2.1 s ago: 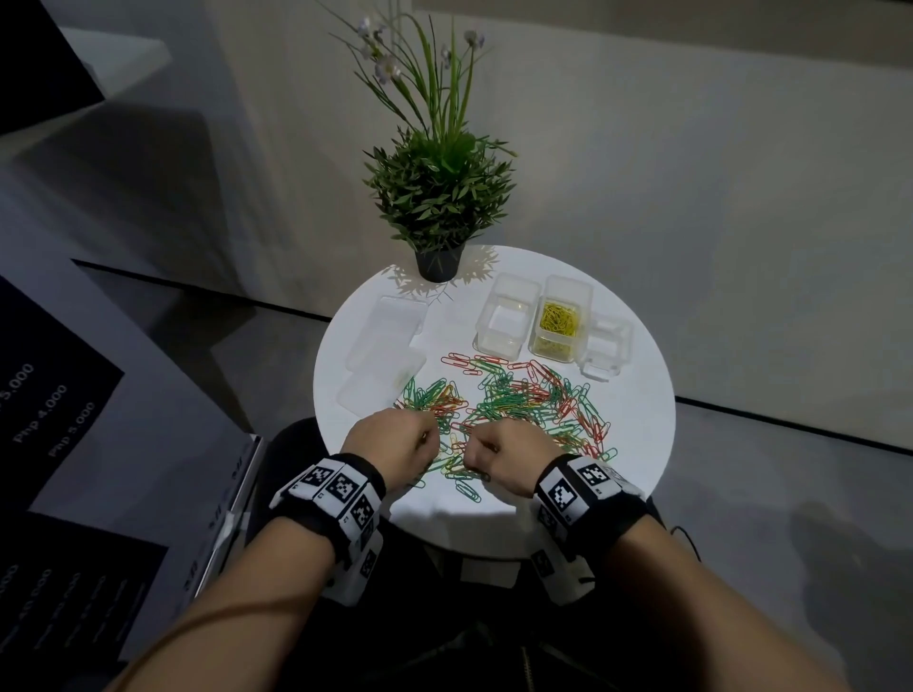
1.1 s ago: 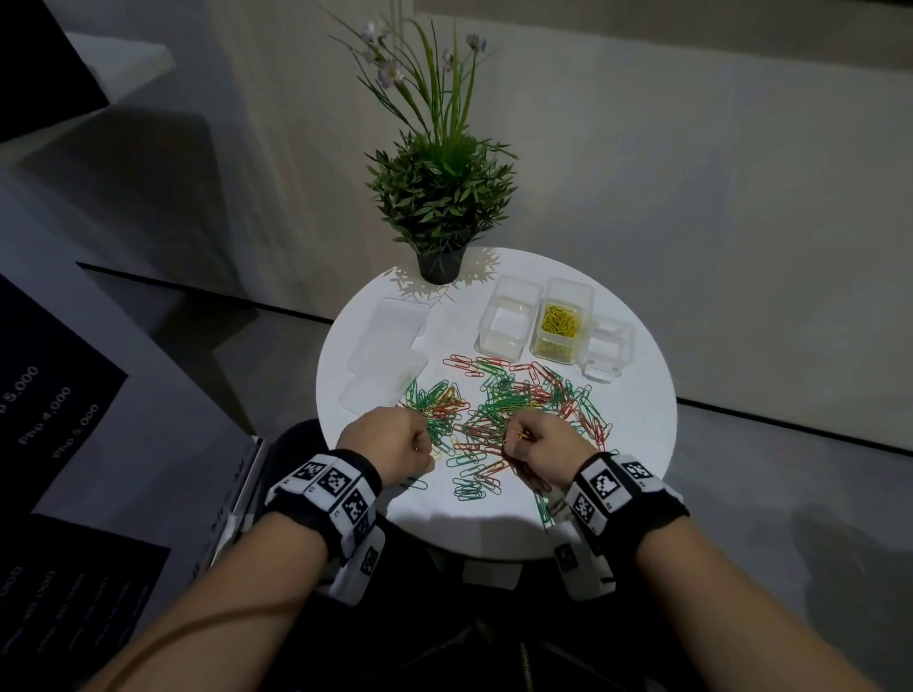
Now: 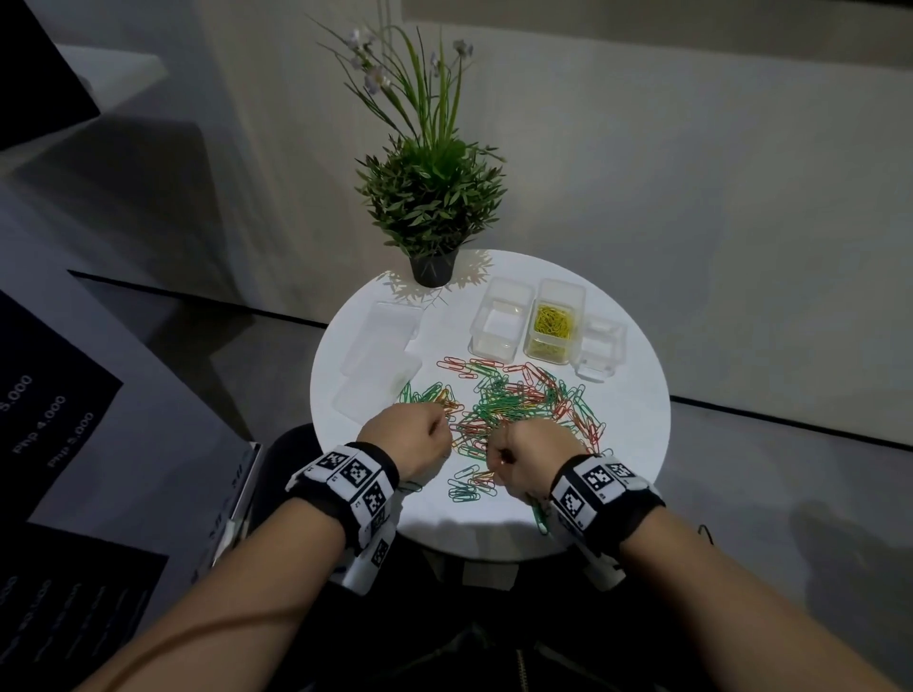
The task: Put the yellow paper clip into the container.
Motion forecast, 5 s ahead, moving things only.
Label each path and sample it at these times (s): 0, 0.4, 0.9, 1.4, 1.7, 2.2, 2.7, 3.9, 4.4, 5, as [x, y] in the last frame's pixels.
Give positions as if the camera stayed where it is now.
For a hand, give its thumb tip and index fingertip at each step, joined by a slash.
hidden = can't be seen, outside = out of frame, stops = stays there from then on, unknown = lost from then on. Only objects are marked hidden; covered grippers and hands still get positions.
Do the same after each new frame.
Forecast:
bunch of yellow paper clips: [542, 432] [551, 431] [564, 419] hidden hidden hidden [547, 398] [579, 305] hidden hidden
left hand: [440, 426]/[441, 438] [450, 434]/[457, 430] [433, 434]/[450, 430] [438, 440]/[451, 425] [458, 435]/[467, 423] [442, 423]/[434, 435] [447, 429]/[455, 429] [576, 267]/[583, 286] [558, 303]/[570, 297] [489, 393]/[491, 400]
right hand: [503, 466]/[495, 470] [534, 445]/[530, 449] [561, 432]/[549, 431] [551, 437]/[544, 446] [555, 411]/[554, 419] [530, 422]/[525, 428] [534, 408]/[529, 411] [607, 246]/[567, 268] [597, 296]/[590, 279] [527, 402]/[520, 400]

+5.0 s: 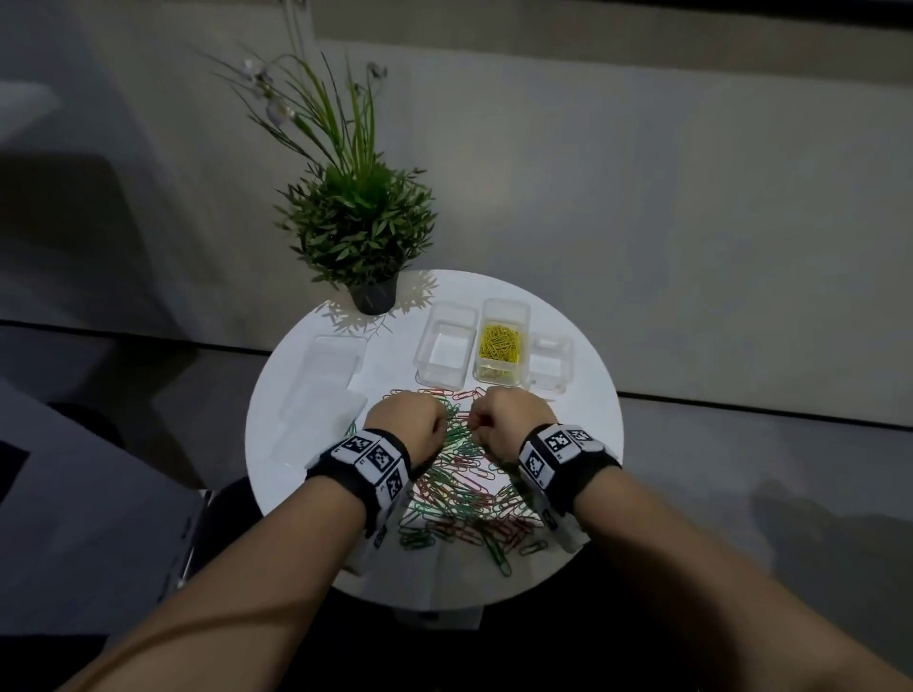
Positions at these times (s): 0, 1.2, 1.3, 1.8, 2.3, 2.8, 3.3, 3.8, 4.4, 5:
left hand: [438, 426]/[441, 433] [435, 431]/[433, 435] [430, 426]/[428, 430] [408, 418]/[411, 432] [442, 415]/[447, 410] [424, 398]/[419, 412] [403, 444]/[426, 434] [408, 458]/[436, 428] [492, 484]/[471, 480] [528, 486]/[526, 486]
right hand: [479, 431]/[472, 429] [518, 479]/[520, 462] [517, 471]/[517, 468] [543, 449]/[541, 446] [525, 453]/[522, 463] [553, 436]/[551, 442] [525, 489]/[516, 481] [518, 485]/[504, 471] [513, 466]/[507, 470] [567, 432]/[584, 448]

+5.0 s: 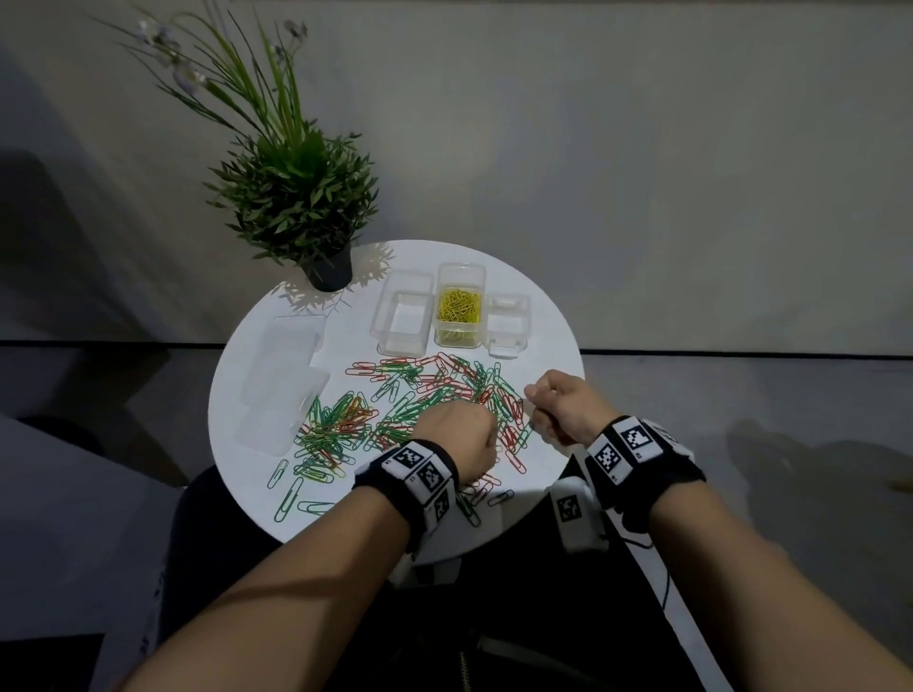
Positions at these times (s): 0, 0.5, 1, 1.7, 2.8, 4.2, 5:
left hand: [492, 441]/[491, 442] [449, 404]/[449, 415] [418, 418]/[431, 411] [338, 401]/[342, 413] [339, 396]/[348, 407] [335, 396]/[344, 397] [337, 395]/[338, 405]
right hand: [527, 385]/[543, 398] [505, 400]/[497, 412] [492, 428]/[487, 414] [510, 423]/[502, 418] [388, 412]/[378, 395] [409, 384]/[387, 374] [420, 371]/[399, 372]

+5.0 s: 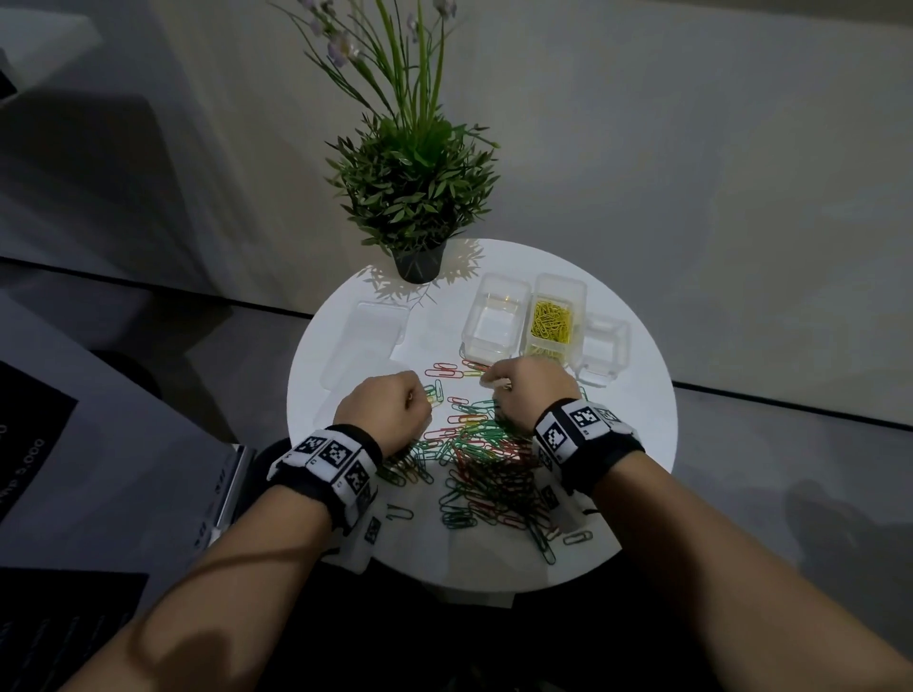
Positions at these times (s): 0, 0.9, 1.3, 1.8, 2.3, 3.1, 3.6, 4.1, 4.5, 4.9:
bunch of yellow paper clips: hidden hidden hidden hidden [499, 413] hidden hidden hidden hidden [461, 387]
left hand: [419, 396]/[419, 407] [408, 386]/[411, 395] [415, 402]/[418, 404] [420, 397]/[431, 401] [450, 433]/[446, 436] [445, 416]/[447, 421] [443, 408]/[456, 402] [439, 397]/[439, 407] [424, 392]/[433, 405] [411, 391]/[416, 394]
right hand: [505, 386]/[482, 381] [488, 383]/[478, 379] [490, 389]/[482, 388] [508, 389]/[491, 391] [488, 423]/[483, 421] [480, 417]/[468, 420] [522, 393]/[525, 414] [491, 406]/[490, 416] [474, 404]/[456, 386] [457, 400]/[446, 399]

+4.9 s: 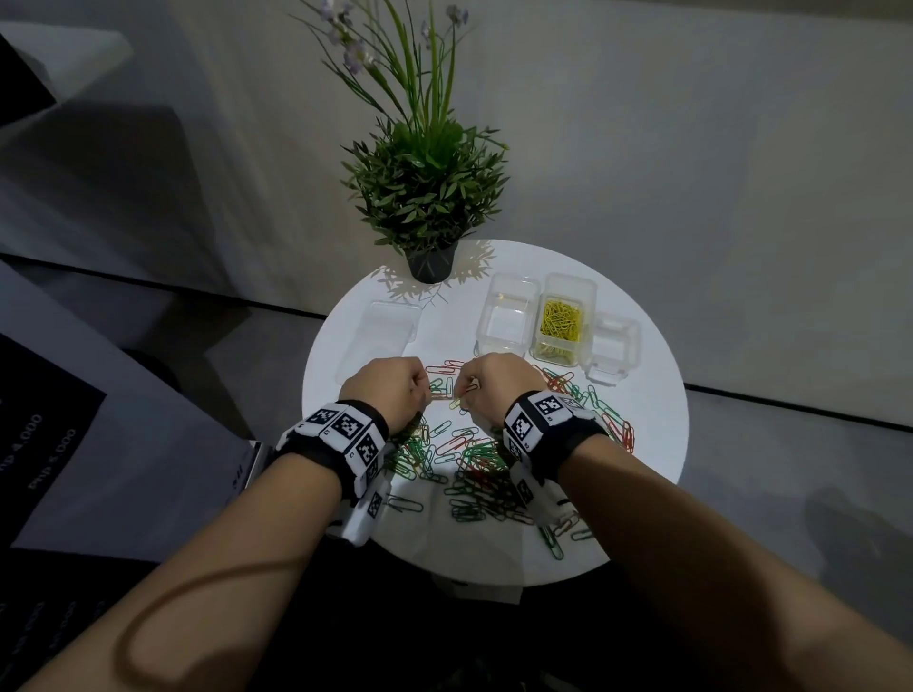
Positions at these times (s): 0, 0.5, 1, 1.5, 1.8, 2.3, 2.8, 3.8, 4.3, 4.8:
left hand: [421, 387]/[427, 390] [412, 424]/[417, 413] [446, 403]/[453, 408] [405, 428]/[415, 421] [396, 444]/[398, 442] [394, 440]/[403, 442] [399, 469]/[391, 454] [483, 389]/[487, 393] [450, 387]/[456, 397] [466, 393]/[471, 406]
right hand: [467, 397]/[455, 396] [491, 388]/[489, 389] [548, 413]/[527, 422] [515, 429]/[492, 415] [453, 401]/[431, 402] [497, 375]/[493, 387] [516, 403]/[509, 419] [498, 426]/[500, 417] [516, 415]/[518, 427] [502, 400]/[493, 413]

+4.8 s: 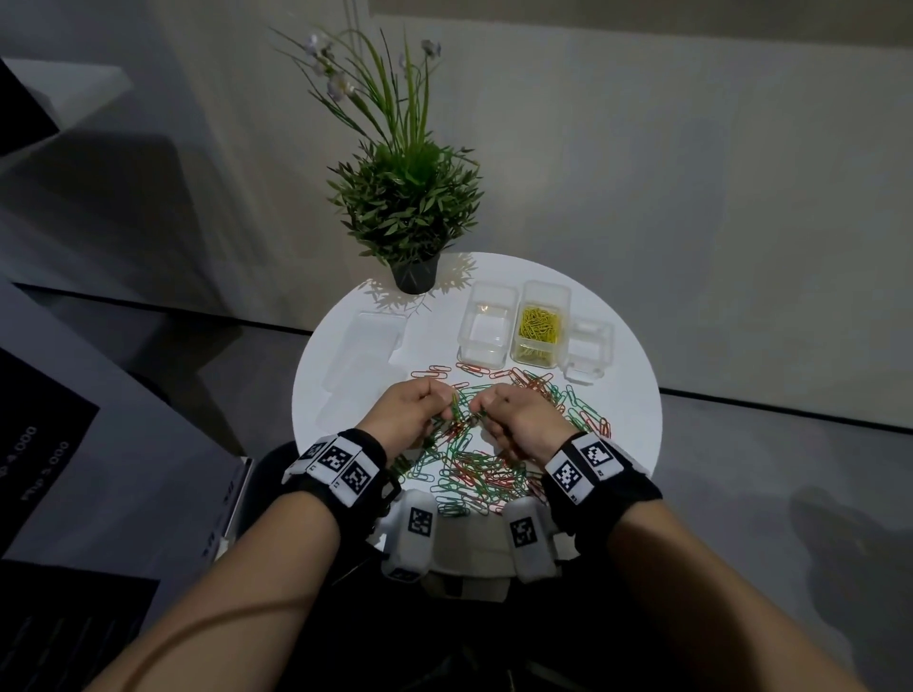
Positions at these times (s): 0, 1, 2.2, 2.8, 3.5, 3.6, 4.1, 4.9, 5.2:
bunch of yellow paper clips: hidden hidden [522, 398] [547, 382] [567, 330] [564, 321] hidden hidden hidden
green paper clip: [455, 410] [476, 389] hidden hidden hidden hidden hidden hidden hidden
left hand: [448, 393]/[452, 404] [467, 381]/[474, 400] [451, 398]/[449, 412] [461, 403]/[454, 421] [507, 325]/[524, 311] [524, 314]/[539, 295] [491, 327]/[517, 318] [408, 434]/[421, 434] [358, 451]/[374, 450]
right hand: [483, 399]/[473, 411] [482, 389]/[486, 401] [500, 408]/[492, 386] [508, 380]/[510, 389] [568, 314]/[566, 317] [568, 296]/[562, 300] [550, 284]/[543, 262] [537, 274]/[550, 238] [488, 339]/[469, 330]

